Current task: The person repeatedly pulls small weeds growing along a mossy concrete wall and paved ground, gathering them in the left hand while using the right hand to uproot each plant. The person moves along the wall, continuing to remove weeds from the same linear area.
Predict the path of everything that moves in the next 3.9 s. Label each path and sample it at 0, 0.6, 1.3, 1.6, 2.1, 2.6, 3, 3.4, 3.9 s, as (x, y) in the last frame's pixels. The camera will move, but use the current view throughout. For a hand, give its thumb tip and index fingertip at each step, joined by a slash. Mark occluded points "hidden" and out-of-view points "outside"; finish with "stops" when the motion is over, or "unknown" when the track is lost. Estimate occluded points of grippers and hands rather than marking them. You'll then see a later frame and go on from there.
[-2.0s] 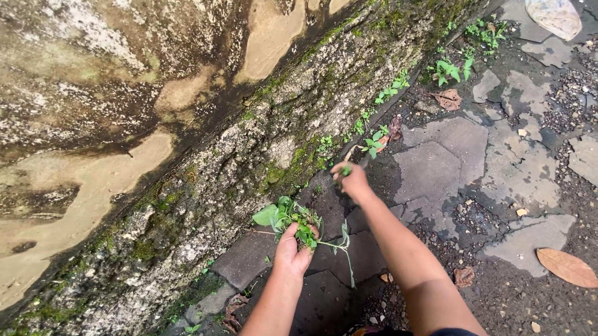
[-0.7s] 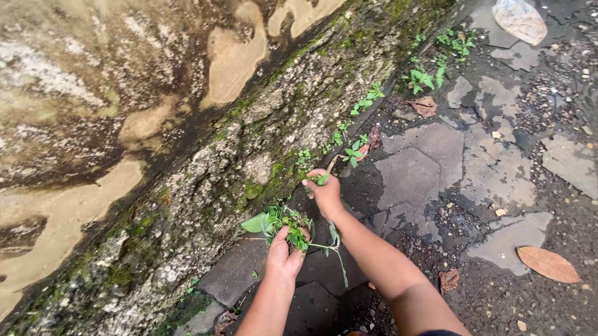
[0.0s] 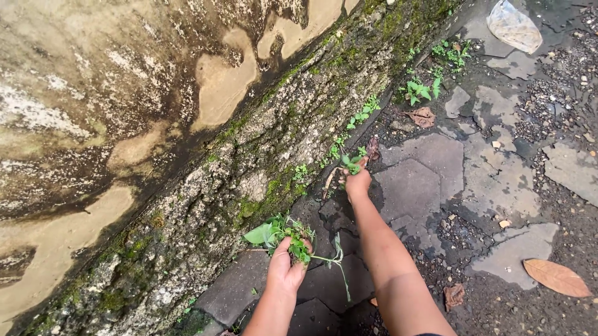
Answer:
bunch of green weeds: (287, 238) (288, 232) (289, 230) (287, 229) (290, 237) (291, 221) (290, 232) (263, 293) (281, 250)
broad-leaved weed seedling: (352, 164) (352, 143) (352, 139) (364, 126) (385, 146) (304, 214) hidden hidden hidden
left hand: (293, 238)/(295, 235) (292, 231)/(296, 229) (293, 230)/(296, 228) (292, 229)/(295, 227) (295, 239)/(298, 236) (305, 233)/(306, 228) (309, 243)/(314, 237) (286, 295)/(300, 298) (293, 248)/(295, 244)
right hand: (353, 171)/(352, 165) (336, 146)/(348, 129) (342, 148)/(343, 138) (350, 133)/(365, 114) (373, 146)/(374, 141) (307, 233)/(312, 213) (310, 233)/(320, 219) (233, 326)/(275, 306) (340, 209)/(331, 207)

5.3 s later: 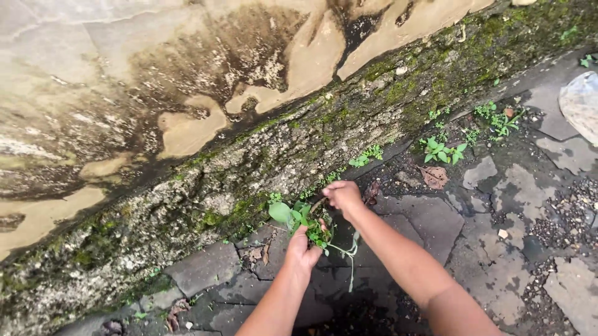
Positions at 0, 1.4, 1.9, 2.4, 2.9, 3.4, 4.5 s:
bunch of green weeds: (305, 222) (300, 234) (299, 234) (299, 232) stops
left hand: (311, 221)/(313, 220) (307, 236)/(308, 231) (309, 237)/(311, 232) (307, 234)/(308, 230) (307, 233)/(307, 229) (306, 231)/(306, 225) (306, 227)/(306, 222)
right hand: (324, 189)/(327, 187) (328, 203)/(330, 198) (329, 198)/(332, 198) (330, 198)/(335, 195) (335, 204)/(333, 202) (347, 196)/(344, 194) (359, 178)/(361, 175)

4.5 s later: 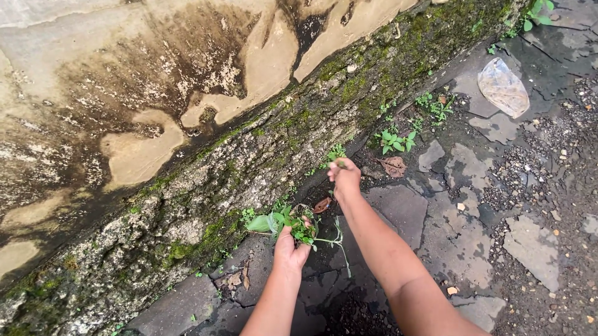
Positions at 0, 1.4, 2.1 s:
right hand: (333, 162)/(335, 158) (327, 157)/(335, 151) (331, 152)/(333, 146)

